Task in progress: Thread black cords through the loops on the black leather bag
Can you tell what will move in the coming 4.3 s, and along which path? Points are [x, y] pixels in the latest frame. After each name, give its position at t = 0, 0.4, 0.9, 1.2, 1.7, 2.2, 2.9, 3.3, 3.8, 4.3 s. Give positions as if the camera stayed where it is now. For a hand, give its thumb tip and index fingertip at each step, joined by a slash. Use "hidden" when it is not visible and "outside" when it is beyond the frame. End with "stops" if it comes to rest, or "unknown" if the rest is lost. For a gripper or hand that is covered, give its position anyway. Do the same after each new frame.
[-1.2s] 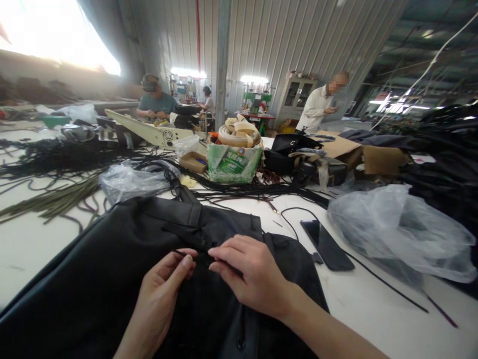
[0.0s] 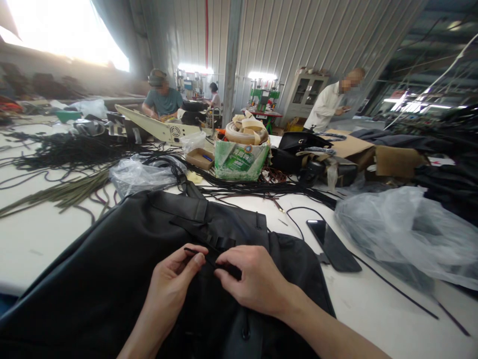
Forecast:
left hand: [205, 255]/[205, 252] [206, 255]/[205, 253] [208, 257]/[207, 248] [218, 266]/[218, 262] [215, 265]/[214, 261] [213, 264]/[213, 258] [208, 257]/[207, 250] stops
right hand: [218, 273]/[215, 271] [220, 273]/[216, 272] [218, 267]/[215, 266] [218, 267]/[218, 273] [220, 269]/[215, 276] [224, 269]/[213, 274] [229, 241]/[224, 254] [227, 246]/[219, 251] [224, 249]/[217, 254] [221, 256]/[216, 256]

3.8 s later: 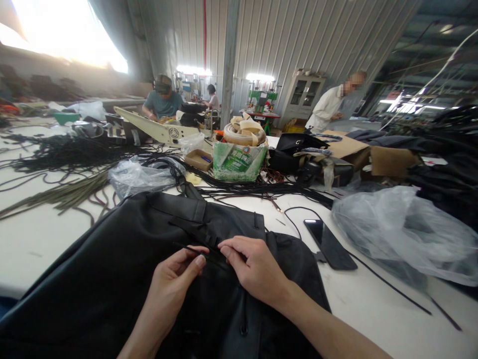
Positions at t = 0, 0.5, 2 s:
right hand: [223, 248]/[216, 254] [219, 255]/[214, 255] [212, 268]/[211, 265]

